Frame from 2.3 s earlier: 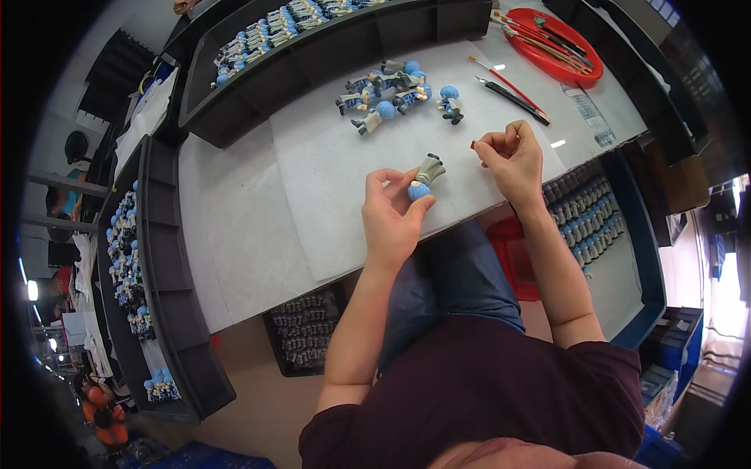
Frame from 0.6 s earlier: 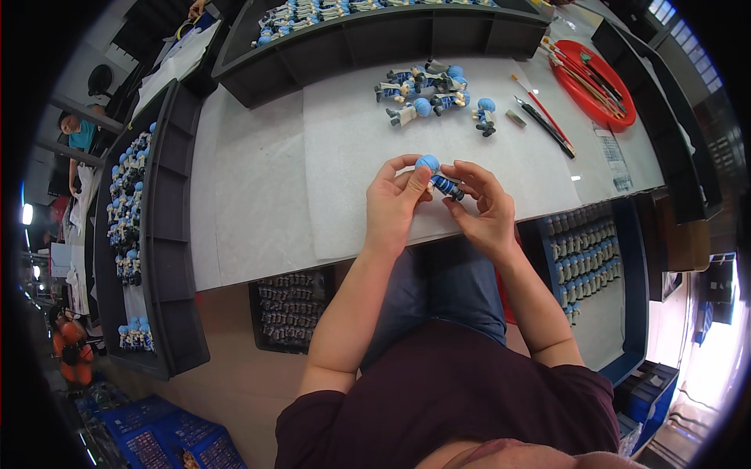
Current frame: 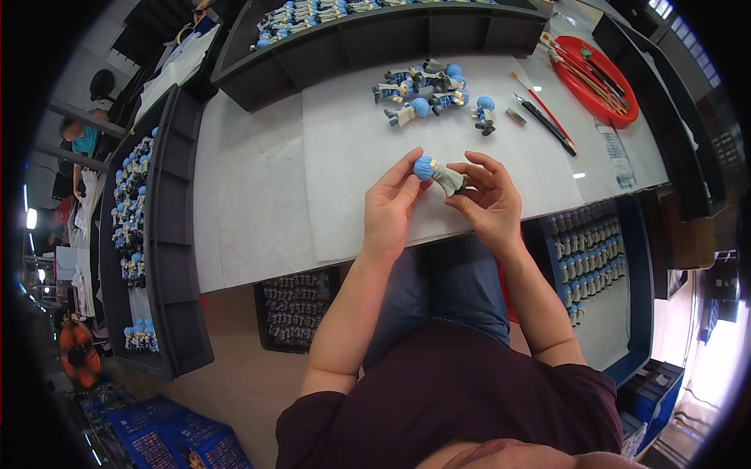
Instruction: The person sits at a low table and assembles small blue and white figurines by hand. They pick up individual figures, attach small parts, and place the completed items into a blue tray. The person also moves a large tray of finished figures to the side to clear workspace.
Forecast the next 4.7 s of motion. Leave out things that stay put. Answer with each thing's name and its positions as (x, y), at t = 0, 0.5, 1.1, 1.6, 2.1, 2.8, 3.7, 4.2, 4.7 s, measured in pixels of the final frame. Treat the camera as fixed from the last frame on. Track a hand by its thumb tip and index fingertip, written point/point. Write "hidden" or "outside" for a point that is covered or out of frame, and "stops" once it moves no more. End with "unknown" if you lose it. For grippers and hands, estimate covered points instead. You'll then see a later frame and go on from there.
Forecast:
blue-haired figurine: (439, 175) (438, 179) (453, 181) (443, 180) stops
small gray sanding block: (515, 116) (515, 116) (503, 140) (453, 177) (456, 172) hidden hidden hidden hidden
left hand: (417, 176)/(418, 149) (432, 184)/(420, 153) (449, 190)/(442, 165) stops
right hand: (450, 197)/(464, 153) (468, 197)/(462, 160) (507, 140)/(500, 132) (456, 171)/(452, 164) (461, 163)/(466, 152) (457, 164)/(464, 153) (459, 165)/(471, 152) (456, 165)/(465, 154) (458, 169)/(465, 158)

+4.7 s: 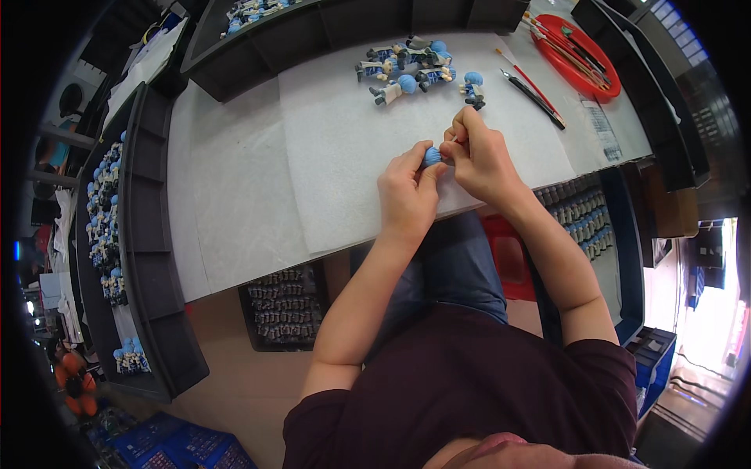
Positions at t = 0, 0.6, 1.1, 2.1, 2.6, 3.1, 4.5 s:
left hand: (436, 167)/(427, 143) (432, 168)/(425, 139) (408, 150)/(402, 123) (407, 151)/(400, 123) (404, 149)/(398, 123) (401, 151)/(398, 123) (405, 152)/(403, 127)
right hand: (449, 145)/(457, 134) (499, 103)/(510, 88) (440, 168)/(451, 122) (435, 180)/(447, 126) (435, 179)/(448, 125) (434, 185)/(446, 125) (444, 172)/(470, 116)

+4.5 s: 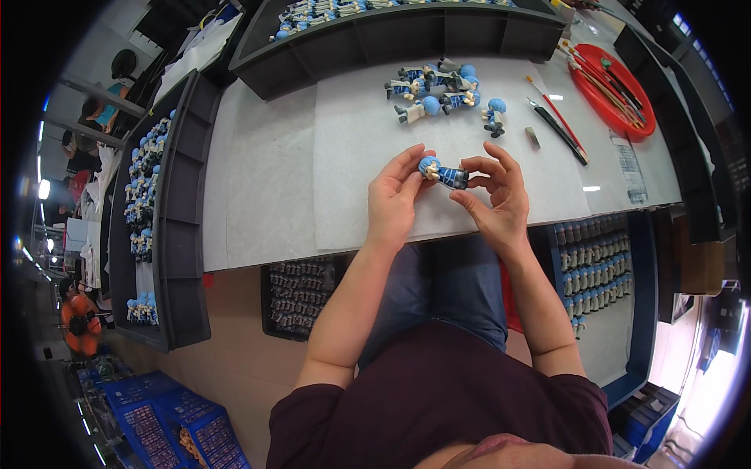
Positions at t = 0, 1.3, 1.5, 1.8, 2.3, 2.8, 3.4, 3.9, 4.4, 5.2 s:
blue-haired figurine: (442, 174) (627, 290) (595, 328) (582, 322) hidden hidden hidden hidden hidden hidden
blue-haired figurine: (494, 116) (494, 116) (494, 116) (494, 116) (494, 116) (497, 116) (414, 163) (412, 171) stops
left hand: (420, 170)/(422, 146) (435, 184)/(431, 163) (434, 183)/(432, 165) (429, 180)/(427, 164) (442, 193)/(447, 178) (454, 196)/(458, 181) (391, 150)/(400, 136) (392, 161)/(398, 145) (394, 168)/(398, 147) (400, 171)/(399, 147)
right hand: (453, 194)/(484, 143) (625, 297)/(631, 293) (595, 333)/(600, 330) (583, 327)/(587, 324) (623, 299)/(631, 294) (487, 118)/(498, 104) (439, 163)/(431, 150) (428, 187)/(428, 158) (425, 194)/(441, 145) (426, 193)/(446, 146)

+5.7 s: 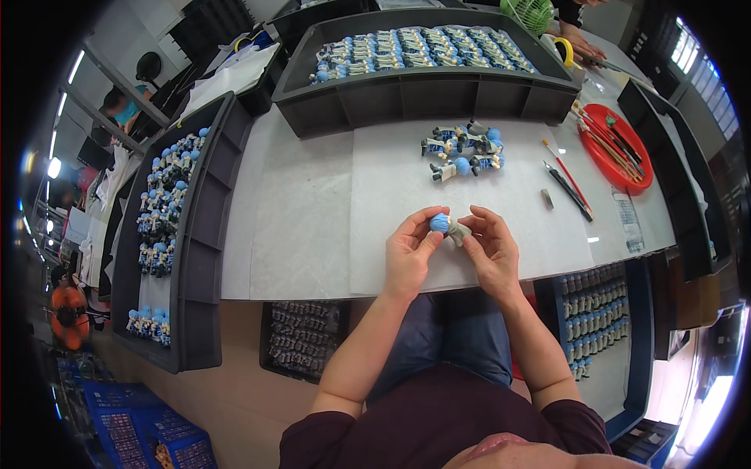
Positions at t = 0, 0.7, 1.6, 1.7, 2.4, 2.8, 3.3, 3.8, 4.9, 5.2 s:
left hand: (440, 232)/(439, 207) (426, 221)/(430, 199) (424, 221)/(430, 200) (424, 221)/(430, 200) (424, 219)/(429, 200) (433, 220)/(435, 201) (433, 226)/(427, 198) (436, 224)/(435, 202) (436, 234)/(435, 202) (438, 236)/(436, 202)

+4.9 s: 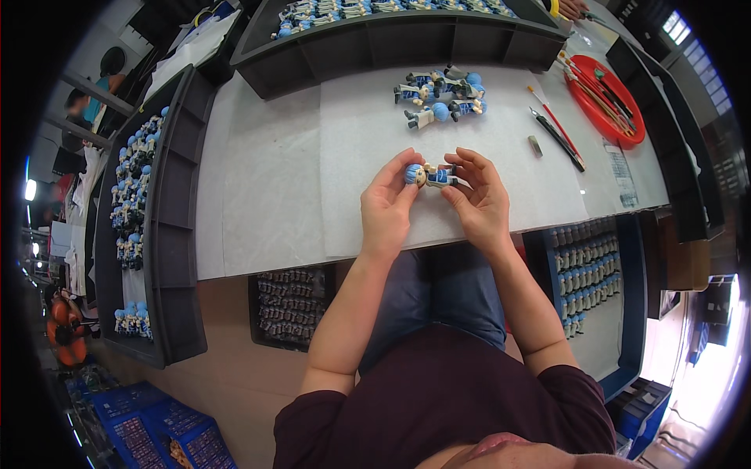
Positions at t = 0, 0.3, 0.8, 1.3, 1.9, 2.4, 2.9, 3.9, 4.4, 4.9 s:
blue-haired figurine: hidden hidden hidden hidden hidden hidden hidden hidden (457, 93) (451, 139)
small gray sanding block: (535, 145) (535, 145) (535, 145) (535, 145) (533, 146) (503, 157) (517, 145) stops
left hand: (415, 185)/(412, 151) (418, 187)/(413, 151) (423, 181)/(419, 155) (425, 176)/(426, 160) (424, 179)/(424, 160) (425, 181)/(425, 156) (425, 183)/(422, 159) (414, 181)/(415, 164) (436, 190)/(433, 172) (422, 174)/(414, 144)
right hand: (445, 191)/(458, 151) (447, 191)/(458, 150) (451, 181)/(463, 149) (534, 141)/(543, 123) (534, 141)/(528, 131) (501, 162)/(506, 141) (450, 196)/(449, 180) (584, 321)/(586, 324) (474, 111)/(459, 94) (465, 120)/(461, 101)

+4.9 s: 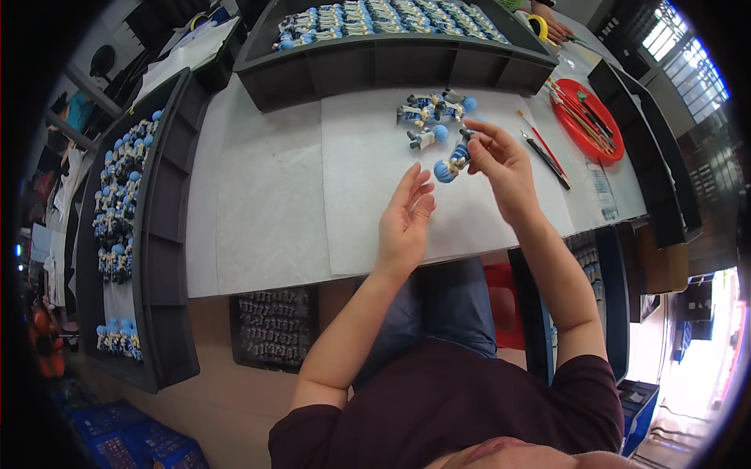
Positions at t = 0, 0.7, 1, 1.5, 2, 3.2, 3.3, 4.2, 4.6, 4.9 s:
blue-haired figurine: (454, 161) (422, 194) (423, 193) (424, 194) (430, 188) (443, 196) (510, 196) (573, 327) hidden hidden
left hand: (427, 193)/(418, 164) (403, 182)/(407, 169) (401, 182)/(408, 170) (402, 183)/(410, 169) (409, 189)/(408, 166) (406, 199)/(401, 167) (394, 196)/(395, 170) (383, 190)/(391, 172) (388, 197)/(392, 177) (394, 202)/(397, 181)
right hand: (469, 143)/(464, 124) (436, 208)/(433, 197) (432, 217)/(436, 197) (433, 217)/(439, 197) (440, 209)/(448, 179) (449, 207)/(457, 182) (507, 209)/(524, 190) (572, 330)/(576, 329) (591, 300)/(596, 299) (625, 232)/(632, 230)

